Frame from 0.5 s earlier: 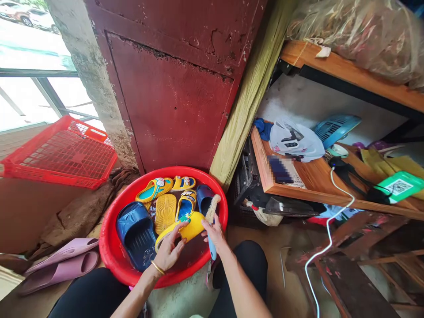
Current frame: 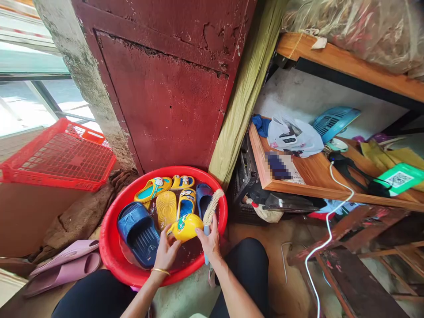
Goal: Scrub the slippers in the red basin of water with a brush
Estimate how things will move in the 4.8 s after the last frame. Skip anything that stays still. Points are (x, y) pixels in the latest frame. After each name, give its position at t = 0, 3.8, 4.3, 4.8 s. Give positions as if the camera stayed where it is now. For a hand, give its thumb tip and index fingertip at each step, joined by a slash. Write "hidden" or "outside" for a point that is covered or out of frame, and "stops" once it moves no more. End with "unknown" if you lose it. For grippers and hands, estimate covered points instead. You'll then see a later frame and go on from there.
yellow slipper with green cartoon: (186, 228) (180, 241) stops
scrub brush with blue handle: (209, 220) (191, 227) stops
right hand: (199, 229)/(213, 213) (189, 248)/(192, 222) stops

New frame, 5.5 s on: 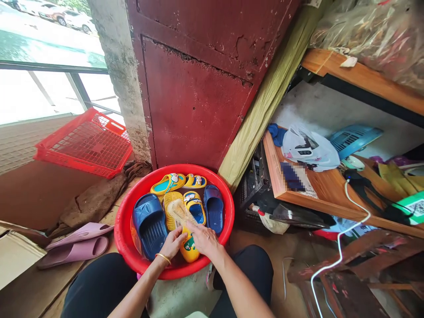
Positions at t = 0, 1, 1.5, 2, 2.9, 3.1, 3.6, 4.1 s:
yellow slipper with green cartoon: (188, 244) (189, 236) (188, 227) (188, 230) (190, 231) (190, 232) stops
scrub brush with blue handle: (185, 221) (203, 215) (202, 215) (204, 215) (204, 214) stops
left hand: (193, 234)/(193, 232) (192, 237)/(182, 224) (187, 242)/(181, 223) (183, 246)/(182, 227) (189, 235)/(184, 228) (188, 231)/(185, 231) (186, 231)/(185, 232) unknown
right hand: (197, 234)/(188, 221) (201, 228)/(205, 212) (204, 228)/(204, 216) (192, 229)/(191, 210) (197, 228)/(195, 221) (199, 221)/(197, 223) (198, 228)/(196, 222) (197, 226)/(195, 220)

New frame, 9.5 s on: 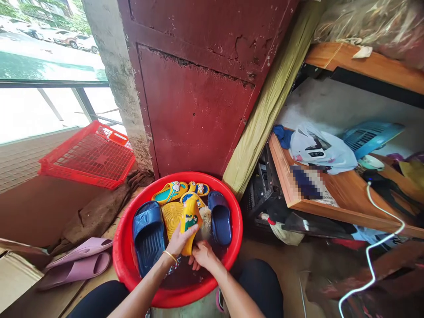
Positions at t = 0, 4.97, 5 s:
yellow slipper with green cartoon: (189, 221) (213, 229) (213, 229)
left hand: (195, 225)/(193, 219) (220, 249)/(209, 218) (220, 249)/(209, 218)

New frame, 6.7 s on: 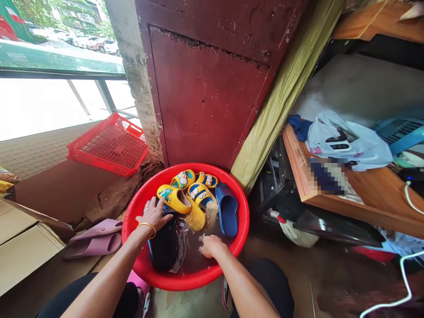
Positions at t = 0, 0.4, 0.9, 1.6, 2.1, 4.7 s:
scrub brush with blue handle: (211, 219) (207, 221) (216, 210) (209, 203) (209, 202) (220, 198)
navy blue slipper: (163, 239) (168, 235) (156, 229) (182, 204) (175, 208) (175, 195)
left hand: (170, 213)/(163, 198) (155, 223)/(152, 209) (164, 201)/(153, 184) (170, 214)/(174, 200) (170, 215)/(173, 199) (185, 218)/(183, 205)
right hand: (204, 252)/(202, 246) (200, 237)/(198, 234) (212, 221)/(213, 218) (215, 220)/(210, 208) (213, 223)/(208, 210) (214, 213)/(215, 214)

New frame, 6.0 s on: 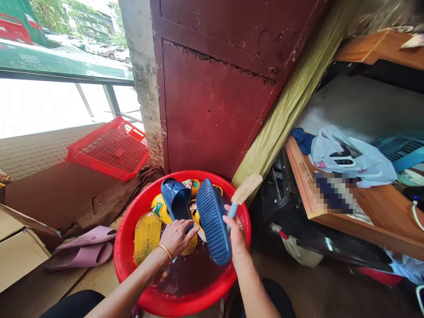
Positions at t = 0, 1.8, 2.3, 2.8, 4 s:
scrub brush with blue handle: (239, 200) (219, 204) (200, 216) (185, 223) (213, 212)
navy blue slipper: (213, 222) (186, 217) (185, 226) (190, 216) (195, 218)
left hand: (199, 230)/(198, 225) (183, 210)/(189, 213) (185, 217)/(189, 212) (184, 216)/(192, 215) (188, 239)/(194, 228)
right hand: (226, 217)/(225, 206) (221, 228)/(220, 214) (207, 237)/(204, 225) (196, 254)/(191, 236) (217, 236)/(213, 223)

